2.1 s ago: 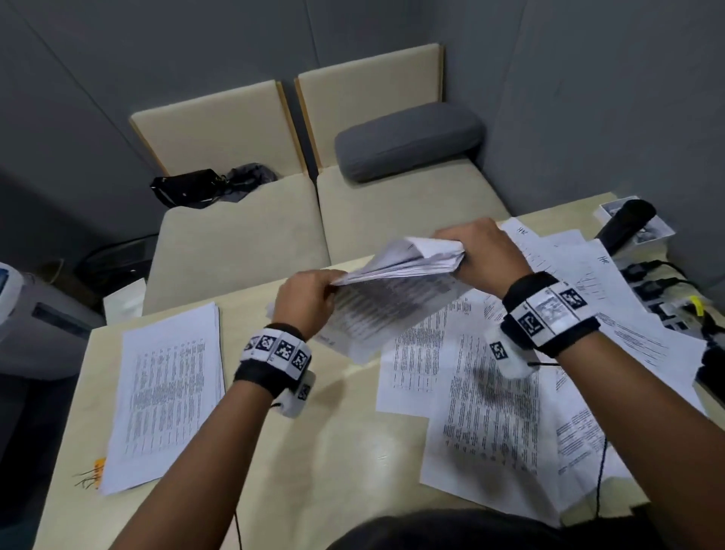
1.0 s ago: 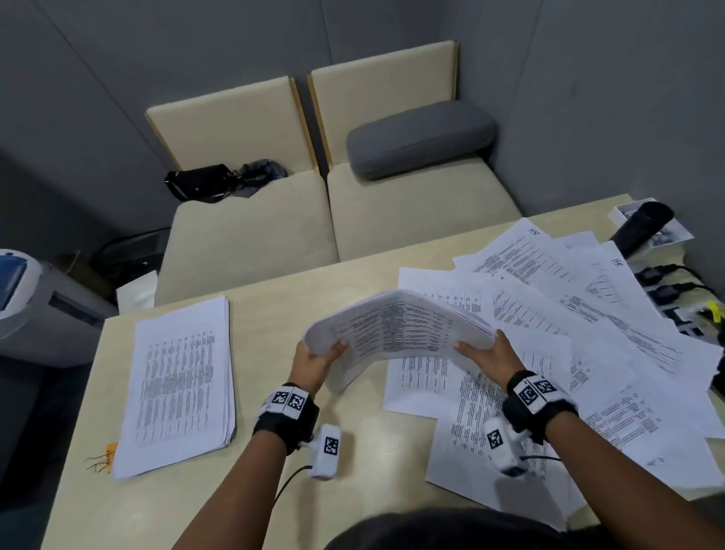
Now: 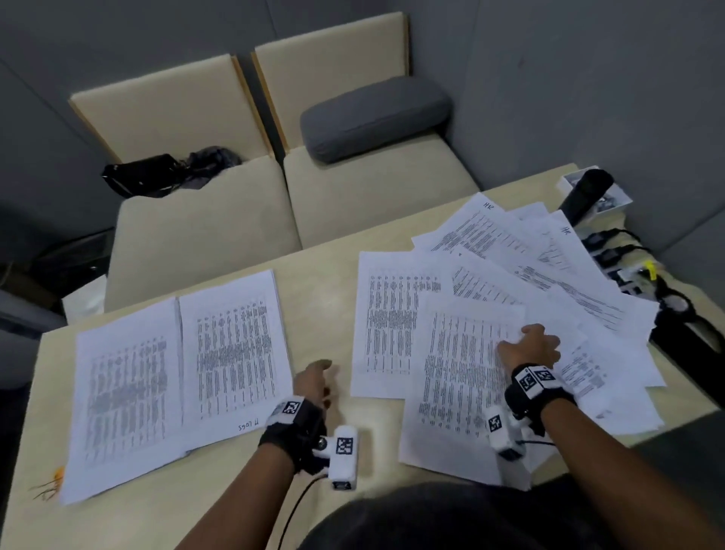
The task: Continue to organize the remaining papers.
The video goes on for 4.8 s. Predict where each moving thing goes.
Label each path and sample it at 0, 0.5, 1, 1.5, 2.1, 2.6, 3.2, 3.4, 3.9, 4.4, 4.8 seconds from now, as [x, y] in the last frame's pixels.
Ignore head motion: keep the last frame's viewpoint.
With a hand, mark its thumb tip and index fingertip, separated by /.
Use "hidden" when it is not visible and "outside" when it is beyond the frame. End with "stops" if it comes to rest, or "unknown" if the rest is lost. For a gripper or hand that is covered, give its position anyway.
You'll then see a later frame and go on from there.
gathered bundle of printed papers: [462, 383] [436, 374] [417, 328] [461, 339] [518, 368] [559, 382] [585, 293] [554, 224] [451, 278] [462, 278] [453, 301]
printed sheet: [391, 318] [391, 318] [406, 243] hidden hidden hidden hidden hidden hidden hidden hidden
left hand: [330, 364]/[332, 371] [381, 362]/[364, 337] [368, 341]/[350, 327] [408, 320]/[383, 303] [481, 334]/[454, 302] [520, 339]/[507, 336] [482, 303]/[474, 285] [427, 258]/[423, 233] [377, 282]/[366, 256] [408, 300]/[399, 277] [389, 279]/[377, 290]
right hand: [504, 349]/[521, 337] [472, 341]/[481, 337] [433, 329]/[447, 305] [469, 341]/[490, 337] [516, 350]/[539, 359] [580, 384]/[602, 398] [555, 312]/[581, 295] [508, 269]/[518, 246] [435, 286]/[444, 259] [442, 303]/[452, 287] [511, 293]/[511, 280]

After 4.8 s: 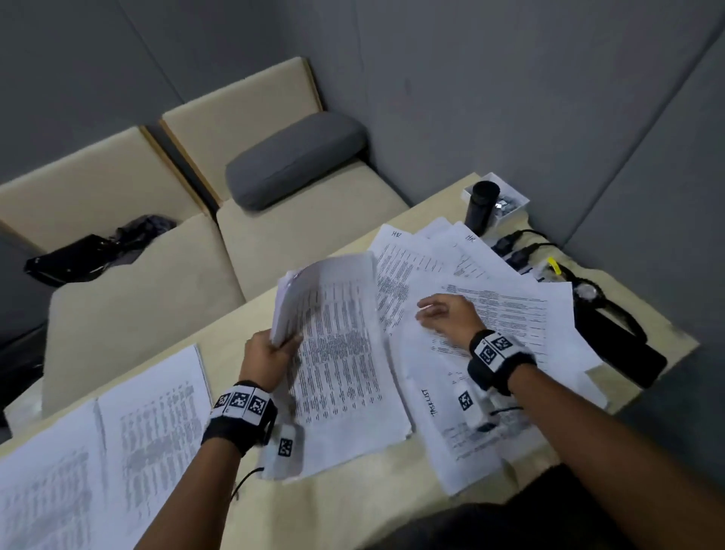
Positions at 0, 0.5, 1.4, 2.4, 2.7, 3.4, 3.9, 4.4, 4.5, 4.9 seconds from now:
gathered bundle of printed papers: [338, 361] [334, 408] [337, 416] [334, 424] [340, 426] [311, 421] [258, 404] [282, 408] [283, 423] [345, 422]
printed sheet marked HR: [399, 266] [399, 266] [399, 266] [399, 266] [399, 266] [399, 266] [361, 287] [335, 356] [324, 378] hidden
printed sheet with table: [510, 323] [476, 321] [474, 375] [438, 381] stops
left hand: [297, 337]/[288, 351] [302, 410]/[295, 409] [303, 420]/[293, 419] [309, 409]/[299, 410] [308, 413]/[296, 410] [282, 409]/[268, 416] [231, 400]/[222, 406] [272, 390]/[263, 394] [283, 392]/[282, 399] [315, 416]/[306, 397]
right hand: [421, 322]/[417, 311] [480, 329]/[475, 277] [465, 356]/[468, 329] [345, 402]/[353, 369] [440, 300]/[455, 288] [440, 288]/[476, 247] [435, 273]/[437, 267] [371, 294]/[364, 273] [357, 314]/[348, 294] [343, 324]/[335, 307]

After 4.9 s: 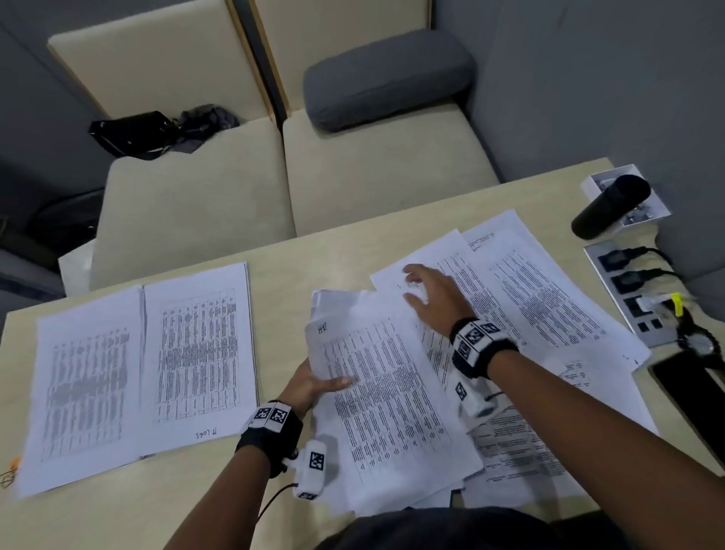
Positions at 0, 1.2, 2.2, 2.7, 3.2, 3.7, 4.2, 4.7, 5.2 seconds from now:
gathered bundle of printed papers: [385, 397] [370, 392] [366, 389] [369, 391] [362, 380] [368, 385] [365, 388] [347, 389] [372, 397]
printed sheet with table: [527, 448] [527, 448] [527, 448] [527, 448] [527, 448] [555, 423] [545, 422] [444, 331] hidden
printed sheet: [549, 301] [501, 208] hidden hidden hidden hidden hidden hidden hidden
printed sheet: hidden hidden [518, 300] [520, 212] hidden hidden hidden hidden hidden
printed sheet with table: [459, 278] [459, 278] [459, 278] [459, 278] [459, 278] [459, 278] [459, 278] [459, 278] [487, 268]
left hand: [358, 384]/[348, 356] [339, 383]/[321, 374] [328, 391]/[326, 383] [331, 388]/[329, 381] [339, 367]/[327, 370] [338, 373]/[329, 368] [333, 380]/[325, 378] [319, 378]/[310, 382] [327, 377]/[320, 374]
right hand: [409, 296]/[405, 273] [516, 236]/[520, 234] [542, 323]/[580, 288] [546, 236]/[558, 228] [399, 357]/[407, 354] [506, 420]/[484, 364] [502, 372]/[490, 349] [432, 285]/[446, 279] [424, 325]/[431, 304]

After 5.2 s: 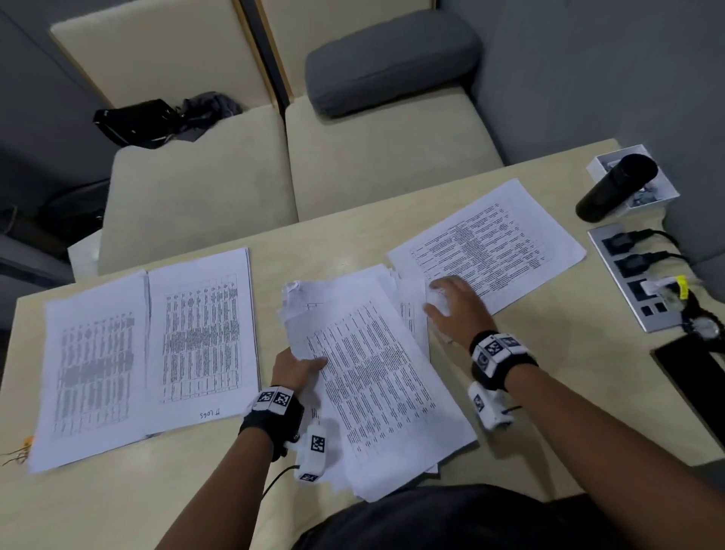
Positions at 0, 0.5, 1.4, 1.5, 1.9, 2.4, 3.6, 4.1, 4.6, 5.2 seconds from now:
gathered bundle of printed papers: [372, 380] [368, 372] [374, 261] [364, 251] [371, 290] [367, 299] [381, 265] [396, 293] [399, 280] [385, 291]
printed sheet with table: [487, 252] [495, 337] hidden hidden hidden hidden hidden hidden hidden hidden
left hand: [327, 360]/[320, 357] [320, 342]/[318, 346] [330, 300]/[314, 266] [317, 287]/[293, 255] [322, 284]/[303, 257] [300, 250]/[288, 249] [291, 286]/[275, 251] [320, 321]/[314, 295] [338, 318]/[323, 291] [332, 309]/[324, 291]
right hand: [423, 309]/[430, 288] [446, 311]/[456, 301] [410, 289]/[420, 261] [406, 283]/[419, 245] [406, 277]/[439, 229] [391, 269]/[416, 215] [478, 269]/[484, 234] [465, 310]/[476, 281] [451, 299]/[463, 273] [403, 262]/[420, 161]

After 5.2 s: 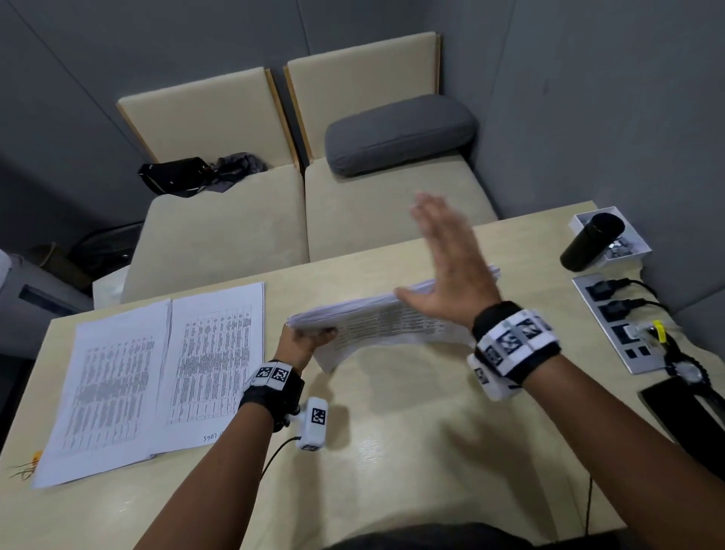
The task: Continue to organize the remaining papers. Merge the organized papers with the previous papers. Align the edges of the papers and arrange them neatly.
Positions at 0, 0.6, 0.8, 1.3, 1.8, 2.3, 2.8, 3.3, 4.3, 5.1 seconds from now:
gathered bundle of printed papers: [385, 321] [344, 276] [345, 250] [338, 330] [207, 347] [215, 362] [209, 362] [168, 320] [132, 391] [182, 324]
left hand: [337, 336]/[331, 318] [316, 321]/[298, 301] [311, 291]/[300, 267] [282, 370]/[283, 371] [165, 369]/[165, 359] [171, 382]/[165, 365] [170, 384]/[166, 368] [145, 349]/[157, 340] [110, 380]/[75, 383] [156, 355]/[141, 331]
right hand: [400, 290]/[414, 208] [393, 268]/[400, 268] [382, 270]/[388, 267] [356, 358]/[361, 346] [232, 357]/[251, 326] [229, 357]/[261, 347] [223, 364]/[233, 349] [196, 336]/[210, 292] [163, 386]/[185, 368] [199, 344]/[206, 308]

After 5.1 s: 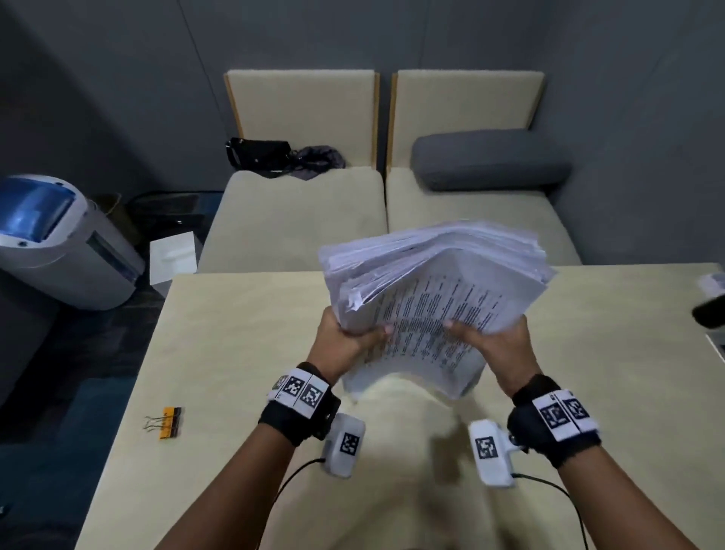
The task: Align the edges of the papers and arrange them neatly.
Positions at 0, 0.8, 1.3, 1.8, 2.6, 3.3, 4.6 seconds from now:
gathered bundle of printed papers: [428, 308] [456, 348] [497, 326] [458, 359] [465, 357] [477, 362] [499, 344]
left hand: [387, 333]/[380, 307] [420, 327]/[409, 303] [378, 287]/[370, 275] [343, 343]/[373, 360] [387, 307]/[381, 334] [372, 313]/[372, 342] [487, 330]/[464, 283]
right hand: [446, 331]/[461, 298] [456, 303]/[454, 297] [561, 317]/[567, 293] [512, 399]/[520, 367] [526, 373]/[521, 359] [573, 356]/[544, 341] [519, 298]/[516, 289]

